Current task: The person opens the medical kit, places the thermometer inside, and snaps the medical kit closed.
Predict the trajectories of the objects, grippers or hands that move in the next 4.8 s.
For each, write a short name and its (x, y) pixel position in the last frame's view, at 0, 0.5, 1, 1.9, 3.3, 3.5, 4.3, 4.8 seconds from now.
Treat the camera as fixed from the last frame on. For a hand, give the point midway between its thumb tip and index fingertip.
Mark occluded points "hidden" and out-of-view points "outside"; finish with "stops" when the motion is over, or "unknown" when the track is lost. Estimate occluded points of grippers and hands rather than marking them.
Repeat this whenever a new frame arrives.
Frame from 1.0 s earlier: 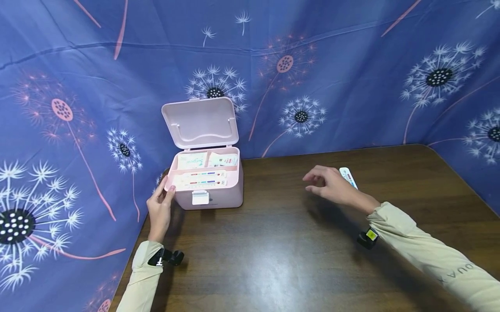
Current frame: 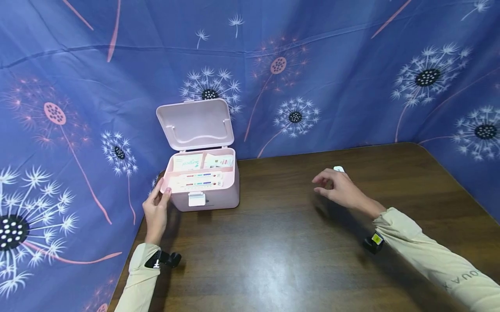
white thermometer in case: (339, 170) (339, 170) (339, 170) (339, 170) (343, 180) (343, 181) (340, 179) (328, 179)
right hand: (321, 188) (328, 189) (334, 190) (343, 188) (353, 192) (354, 193) (355, 190) (344, 189)

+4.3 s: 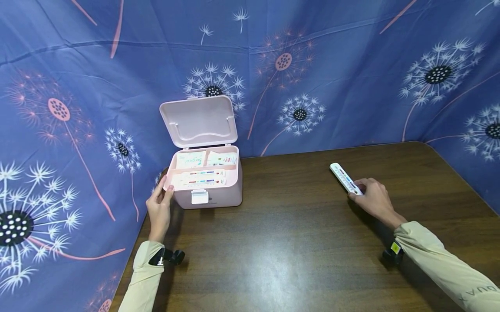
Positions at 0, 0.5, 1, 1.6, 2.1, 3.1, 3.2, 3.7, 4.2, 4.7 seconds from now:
white thermometer in case: (346, 179) (334, 179) (322, 180) (313, 179) (306, 178) (301, 179) (300, 179) (296, 178) (289, 177) (282, 176)
right hand: (360, 190) (349, 189) (337, 188) (329, 189) (321, 187) (317, 187) (316, 187) (312, 186) (306, 184) (300, 182)

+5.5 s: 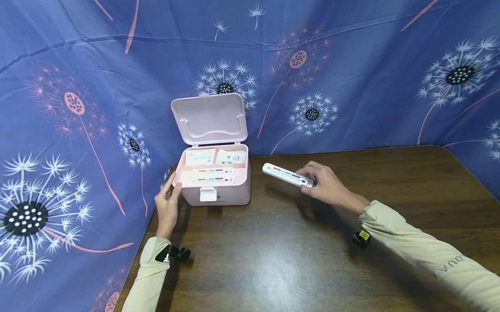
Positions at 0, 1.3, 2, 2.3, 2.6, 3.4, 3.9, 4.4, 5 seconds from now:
white thermometer in case: (287, 175) (279, 174) (270, 173) (266, 173) (263, 174) (253, 172) (248, 171) (242, 170) (232, 170)
right hand: (305, 181) (295, 178) (287, 178) (283, 178) (279, 177) (269, 175) (263, 173) (257, 171) (249, 171)

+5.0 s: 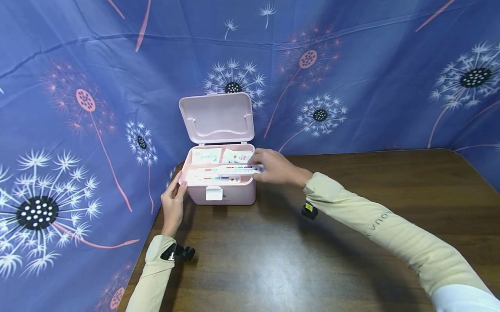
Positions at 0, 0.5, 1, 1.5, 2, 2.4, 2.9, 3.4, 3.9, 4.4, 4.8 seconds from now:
white thermometer in case: (238, 170) (234, 170) (229, 173) (225, 174) (221, 173) (219, 173) (216, 175) (215, 174) (215, 174) (219, 174) (219, 174)
right hand: (255, 171) (248, 173) (244, 174) (241, 174) (238, 174) (237, 174) (235, 176) (239, 177) (235, 176) (239, 176) (240, 176)

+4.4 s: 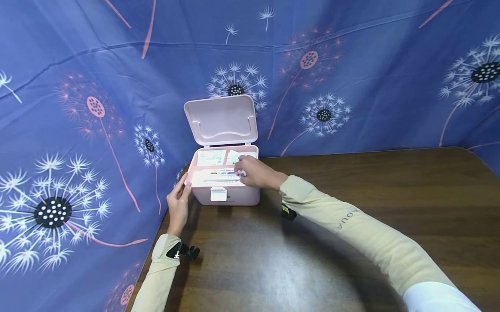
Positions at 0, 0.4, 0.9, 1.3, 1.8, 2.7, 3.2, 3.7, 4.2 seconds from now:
left hand: (190, 179) (190, 179) (191, 179) (191, 179) (190, 172) (175, 138) (174, 118) (187, 109) (185, 110)
right hand: (242, 176) (243, 177) (248, 171) (253, 162) (251, 155) (254, 123) (252, 104) stops

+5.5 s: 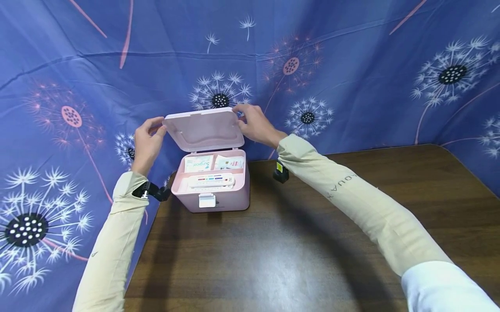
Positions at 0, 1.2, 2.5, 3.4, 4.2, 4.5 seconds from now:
pink medical kit lid: (205, 130) (204, 134) (202, 139) (200, 144) (200, 154) (201, 156)
left hand: (166, 121) (165, 125) (165, 133) (165, 144) (166, 162) (165, 166)
right hand: (239, 115) (234, 120) (231, 127) (232, 138) (235, 154) (235, 158)

